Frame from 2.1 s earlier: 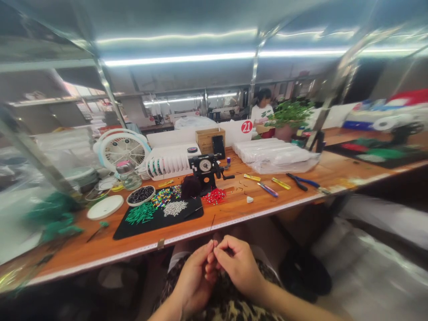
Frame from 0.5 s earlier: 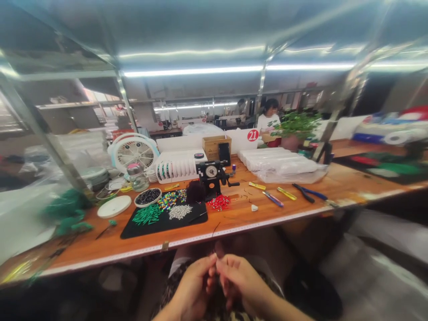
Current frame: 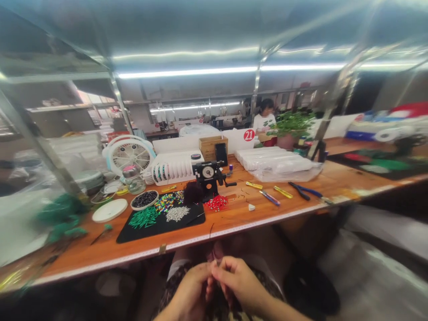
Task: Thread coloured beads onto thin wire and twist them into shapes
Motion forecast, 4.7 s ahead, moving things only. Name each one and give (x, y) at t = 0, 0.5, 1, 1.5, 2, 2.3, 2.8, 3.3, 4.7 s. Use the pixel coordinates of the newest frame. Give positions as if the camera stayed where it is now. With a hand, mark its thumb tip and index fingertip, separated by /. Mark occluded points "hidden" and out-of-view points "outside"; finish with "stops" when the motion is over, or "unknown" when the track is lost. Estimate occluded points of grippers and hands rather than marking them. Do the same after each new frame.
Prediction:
thin dark wire: (211, 242) (211, 241) (212, 240) (212, 239) (225, 241) (230, 240) (229, 243) (228, 245) (229, 221)
left hand: (218, 263)/(215, 281) (217, 262)/(211, 282) (218, 263)/(212, 279) (216, 264)/(209, 281) (220, 249)/(219, 247) (213, 210)/(213, 211) (213, 209)/(213, 211) (213, 207)/(215, 211) (217, 234)/(215, 240)
right hand: (212, 264)/(219, 279) (213, 267)/(220, 282) (212, 266)/(220, 281) (212, 264)/(219, 276) (224, 245)/(228, 257) (229, 247)/(234, 258) (228, 253)/(234, 263) (226, 255)/(232, 267) (222, 230)/(223, 239)

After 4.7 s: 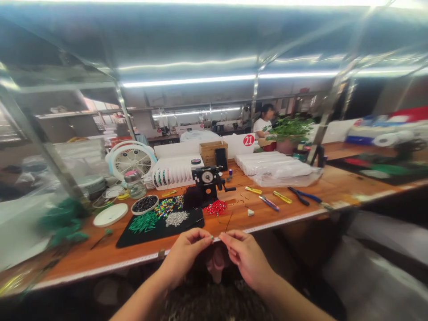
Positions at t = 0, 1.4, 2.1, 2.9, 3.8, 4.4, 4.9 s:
thin dark wire: (227, 226) (225, 237) (213, 231) (213, 232) (211, 223) (208, 221) (205, 218)
small pale bead: (215, 239) (213, 244) (203, 239) (212, 226) hidden hidden hidden
left hand: (215, 239)/(214, 245) (221, 249)/(220, 255) (204, 243)/(203, 243) (213, 229)/(216, 230) (213, 225)/(211, 228) (207, 222)/(205, 225) (207, 222)/(208, 227)
right hand: (220, 235)/(222, 244) (217, 240)/(222, 252) (234, 223)/(234, 222) (214, 256)/(216, 265) (210, 218)/(210, 225) (214, 222)/(212, 227) (211, 219)/(206, 222)

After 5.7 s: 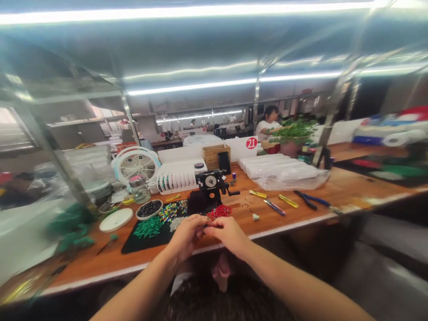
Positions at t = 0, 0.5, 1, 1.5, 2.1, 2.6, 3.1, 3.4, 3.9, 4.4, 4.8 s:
thin dark wire: (207, 226) (206, 218) (204, 226) (201, 218) (205, 218) (200, 217) (197, 221) (199, 216) (204, 214) (206, 219) (208, 217)
right hand: (208, 227)/(211, 231) (205, 210)/(203, 216) (206, 227)/(205, 232) (203, 214)/(207, 215) (205, 210)/(204, 215) (204, 220)/(200, 224) (201, 221)/(205, 223) (204, 220)/(199, 225) (203, 208)/(205, 216) (210, 216)/(206, 223) (211, 216)/(208, 220)

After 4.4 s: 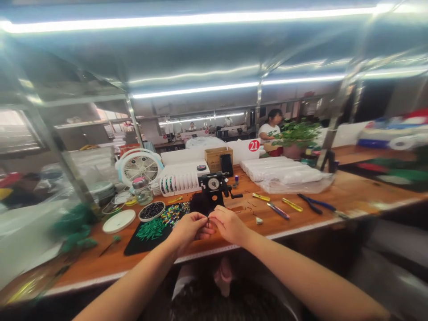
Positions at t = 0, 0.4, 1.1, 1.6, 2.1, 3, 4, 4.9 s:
thin dark wire: (209, 221) (211, 219) (215, 217) (214, 216) (215, 217) (217, 219) (217, 222) (212, 216)
left hand: (208, 219)/(208, 223) (214, 221)/(210, 220) (214, 218)/(213, 215) (212, 215)/(213, 213) (213, 211)/(213, 215) (218, 214)/(216, 218) (215, 223)/(215, 227) (209, 209)/(209, 217)
right hand: (213, 219)/(209, 225) (214, 218)/(211, 222) (216, 217)/(213, 220) (216, 218)/(212, 221) (217, 220)/(214, 225) (221, 222)/(222, 228) stops

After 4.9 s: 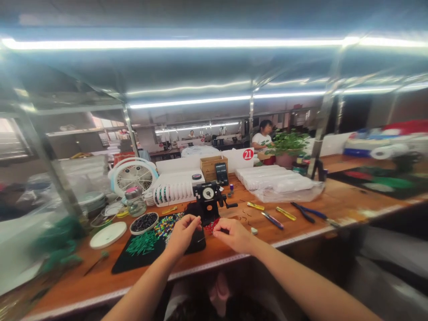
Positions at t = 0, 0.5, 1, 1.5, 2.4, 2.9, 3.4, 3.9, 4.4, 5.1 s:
thin dark wire: (207, 227) (211, 227) (215, 235) (213, 232) (211, 234) (206, 233) (205, 233) (209, 234) (210, 228) (215, 230)
left hand: (204, 220)/(205, 228) (215, 224)/(214, 230) (215, 241)/(213, 242) (214, 234)/(219, 233) (210, 231)/(206, 239) (207, 235)/(210, 239) (208, 236)/(210, 241) (208, 237)/(213, 242) (208, 237)/(213, 235) (215, 231)/(211, 237)
right hand: (216, 232)/(216, 239) (214, 228)/(215, 238) (216, 234)/(217, 242) (215, 234)/(215, 240) (215, 234)/(216, 241) (215, 236)/(207, 240) (210, 230)/(205, 234) (214, 232)/(210, 233) (209, 226)/(209, 230) (224, 222)/(222, 229)

